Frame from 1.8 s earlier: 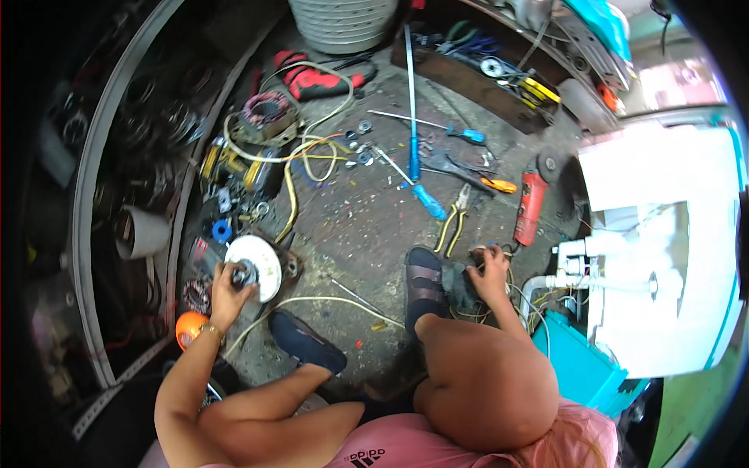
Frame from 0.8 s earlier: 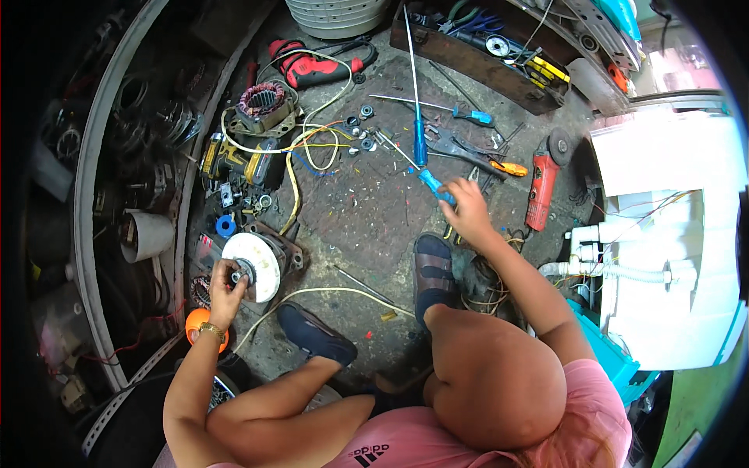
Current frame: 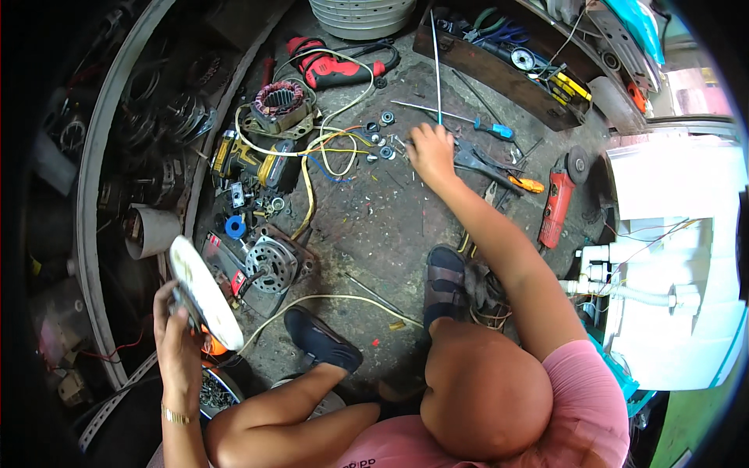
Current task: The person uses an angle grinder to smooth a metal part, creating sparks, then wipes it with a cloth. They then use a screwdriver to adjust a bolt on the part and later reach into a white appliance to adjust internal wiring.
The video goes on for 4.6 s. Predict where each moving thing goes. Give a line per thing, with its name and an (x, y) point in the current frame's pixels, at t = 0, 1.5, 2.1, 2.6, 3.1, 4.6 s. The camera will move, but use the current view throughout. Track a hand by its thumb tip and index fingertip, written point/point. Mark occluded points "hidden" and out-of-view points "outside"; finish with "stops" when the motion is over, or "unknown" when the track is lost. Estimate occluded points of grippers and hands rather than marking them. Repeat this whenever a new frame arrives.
white pulley disc with metal hub: (204, 295) (215, 271) (220, 267) (252, 265) (303, 268) (314, 266)
small metal bolt: hidden hidden hidden hidden (315, 223) (319, 274)
left hand: (181, 307)/(179, 282) (208, 293)/(186, 266) (212, 290)/(192, 262) (238, 280)/(222, 253) (289, 281)/(270, 253) (318, 287)/(304, 266)
right hand: (408, 150)/(411, 140) (408, 132)/(409, 127) (391, 130)/(393, 122) (411, 95)/(411, 90) (341, 230)/(326, 212) (342, 277)/(334, 260)

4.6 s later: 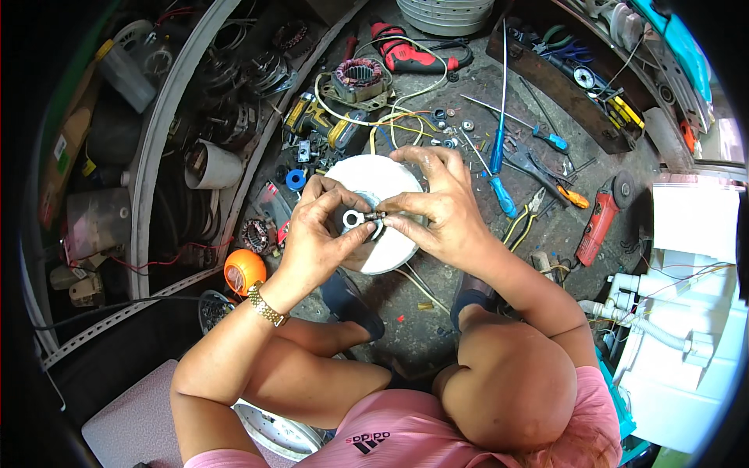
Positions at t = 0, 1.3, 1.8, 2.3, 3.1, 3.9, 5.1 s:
white pulley disc with metal hub: (371, 211) (377, 215) (388, 228) (386, 224) (381, 220) (386, 222) (387, 225)
small metal bolt: (374, 215) (380, 223) (385, 227) (386, 227) (381, 228) (386, 231) (388, 234)
left hand: (370, 230)/(362, 208) (378, 234)/(370, 216) (384, 242)/(376, 223) (384, 241)/(375, 221) (381, 240)/(371, 221) (384, 242)/(376, 223) (384, 244)/(378, 225)
right hand: (394, 223)/(391, 206) (393, 229)/(404, 213) (402, 239)/(406, 218) (402, 241)/(404, 222) (395, 243)/(401, 225) (399, 241)/(410, 220) (397, 243)/(411, 226)

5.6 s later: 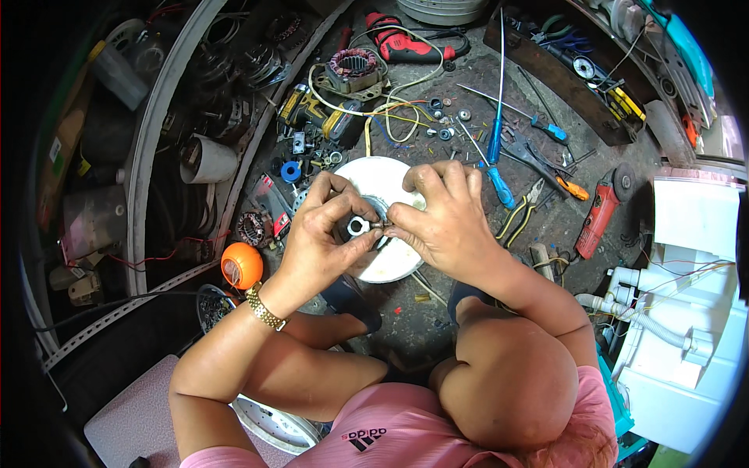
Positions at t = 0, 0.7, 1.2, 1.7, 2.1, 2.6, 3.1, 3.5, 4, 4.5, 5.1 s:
white pulley disc with metal hub: (376, 215) (375, 217) (376, 227) (375, 224) (417, 183) (429, 182) (431, 183) (424, 183) (427, 183) (427, 183) (455, 168)
small metal bolt: (378, 225) (381, 223) (386, 222) (379, 217) (419, 182) hidden hidden hidden hidden hidden hidden
orange-handled screwdriver: (566, 185) (566, 185) (566, 185) (566, 185) (566, 185) (566, 185) (559, 183) (579, 187) (572, 110) stops
large dark metal pliers: (534, 160) (534, 160) (534, 160) (534, 160) (534, 160) (534, 160) (534, 160) (534, 160) (533, 147) (548, 97) (548, 97)
black T-handle socket wrench: hidden hidden hidden hidden (545, 165) (545, 165) (545, 165) (545, 165) (545, 165) (545, 165) (544, 148)
left hand: (375, 236)/(367, 216) (382, 234)/(369, 214) (380, 239)/(370, 213) (368, 229)/(361, 207) (402, 193)/(405, 178) (428, 200)/(422, 167) (428, 199)/(423, 168) (424, 199)/(419, 168) (426, 201)/(422, 169) (429, 201)/(425, 170) (448, 184)/(443, 148)
right hand: (392, 233)/(397, 217) (392, 234)/(398, 218) (398, 229)/(405, 211) (403, 223)/(411, 198) (536, 251)/(542, 248) (554, 201)/(569, 190) (556, 177)/(571, 173) (576, 202)/(583, 197) (537, 170)/(546, 149) (561, 121)/(572, 111) (553, 172)/(560, 165)

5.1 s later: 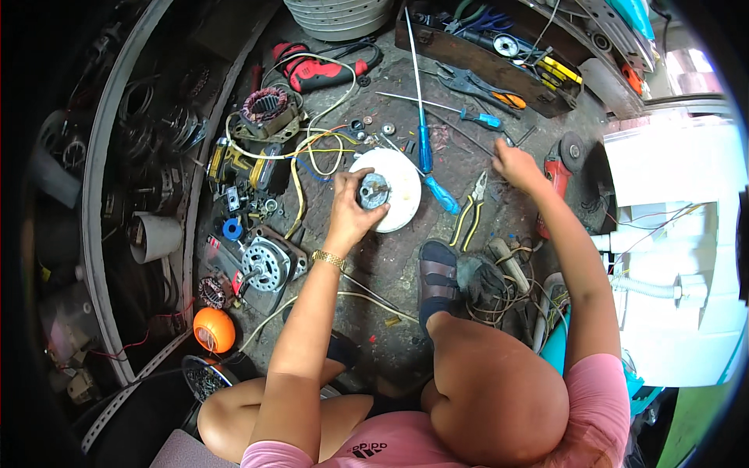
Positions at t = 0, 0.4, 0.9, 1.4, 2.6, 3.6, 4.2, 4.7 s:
white pulley disc with metal hub: (385, 190) (390, 193) (387, 205) (381, 189) (374, 182) (365, 181) (371, 196) (378, 182)
black T-handle socket wrench: (474, 142) (539, 219) (488, 226) (479, 224) (482, 211) (485, 208) (480, 201) (495, 217)
left hand: (382, 208)/(368, 173) (383, 205)/(378, 170) (378, 215)/(383, 181) (381, 202)/(372, 174) (387, 201)/(369, 171) (377, 202)/(361, 170) (377, 214)/(362, 172) (385, 217)/(374, 167)
right hand: (491, 162)/(497, 152) (553, 236)/(558, 223) (535, 250)/(544, 247) (527, 245)/(533, 241) (566, 218)/(564, 198) (572, 203)/(561, 199) (592, 224)/(587, 198) (562, 218)/(556, 216)

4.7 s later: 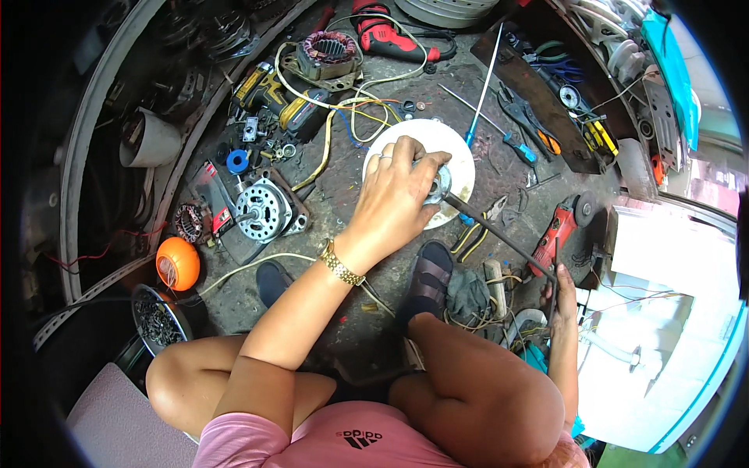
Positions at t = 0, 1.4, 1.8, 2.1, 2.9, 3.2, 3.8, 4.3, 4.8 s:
white pulley disc with metal hub: (438, 171) (442, 192) (449, 182) (440, 165) (450, 168) (439, 170) (452, 182) (415, 173) (217, 221)
black T-handle socket wrench: (509, 242) (537, 240) (545, 243) (520, 250) (538, 238) (521, 241) (535, 244) (493, 249) (473, 234)
left hand: (427, 206)/(443, 156) (437, 211)/(441, 169) (444, 215)/(447, 169) (439, 207)/(449, 165) (451, 211)/(457, 167) (436, 208)/(443, 165) (451, 223)/(457, 176) (410, 207)/(420, 166) (221, 210)/(216, 168)
right hand: (561, 264)/(555, 260) (595, 286)/(600, 261) (601, 279)/(606, 262) (567, 270)/(558, 261) (598, 258)/(591, 251) (579, 256)/(570, 250) (594, 275)/(588, 272) (559, 269)/(534, 280) (514, 259)/(494, 249)

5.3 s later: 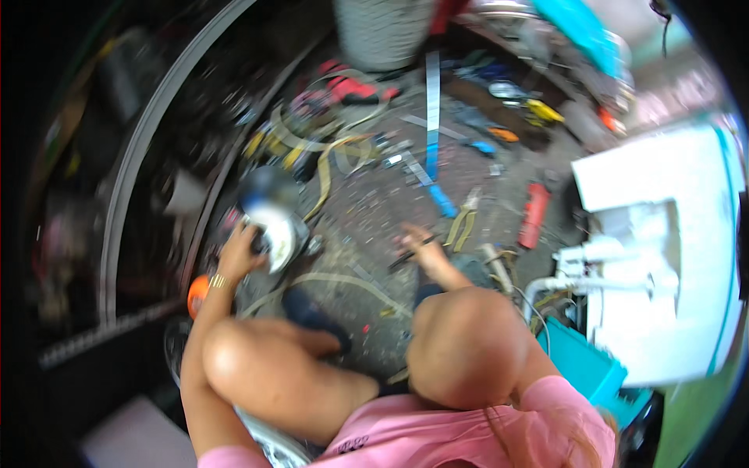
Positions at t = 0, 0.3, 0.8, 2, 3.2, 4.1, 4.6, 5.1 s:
white pulley disc with metal hub: (270, 238) (280, 236) (283, 237) (292, 243) (283, 249) stops
black T-handle socket wrench: (404, 252) (401, 216) (408, 220) hidden hidden hidden hidden hidden
left hand: (261, 258)/(258, 229) (273, 253)/(274, 223) (270, 250)/(273, 226) (277, 251)/(270, 219) (148, 231)/(145, 184) (164, 276)/(152, 227) (164, 274)/(162, 230) (163, 276)/(163, 238)
right hand: (404, 238)/(402, 226) (416, 239)/(420, 233) (426, 247)/(430, 237) (494, 335)/(495, 328) (483, 338)/(501, 315) (486, 333)/(503, 309) (481, 336)/(501, 311) (481, 342)/(503, 314)

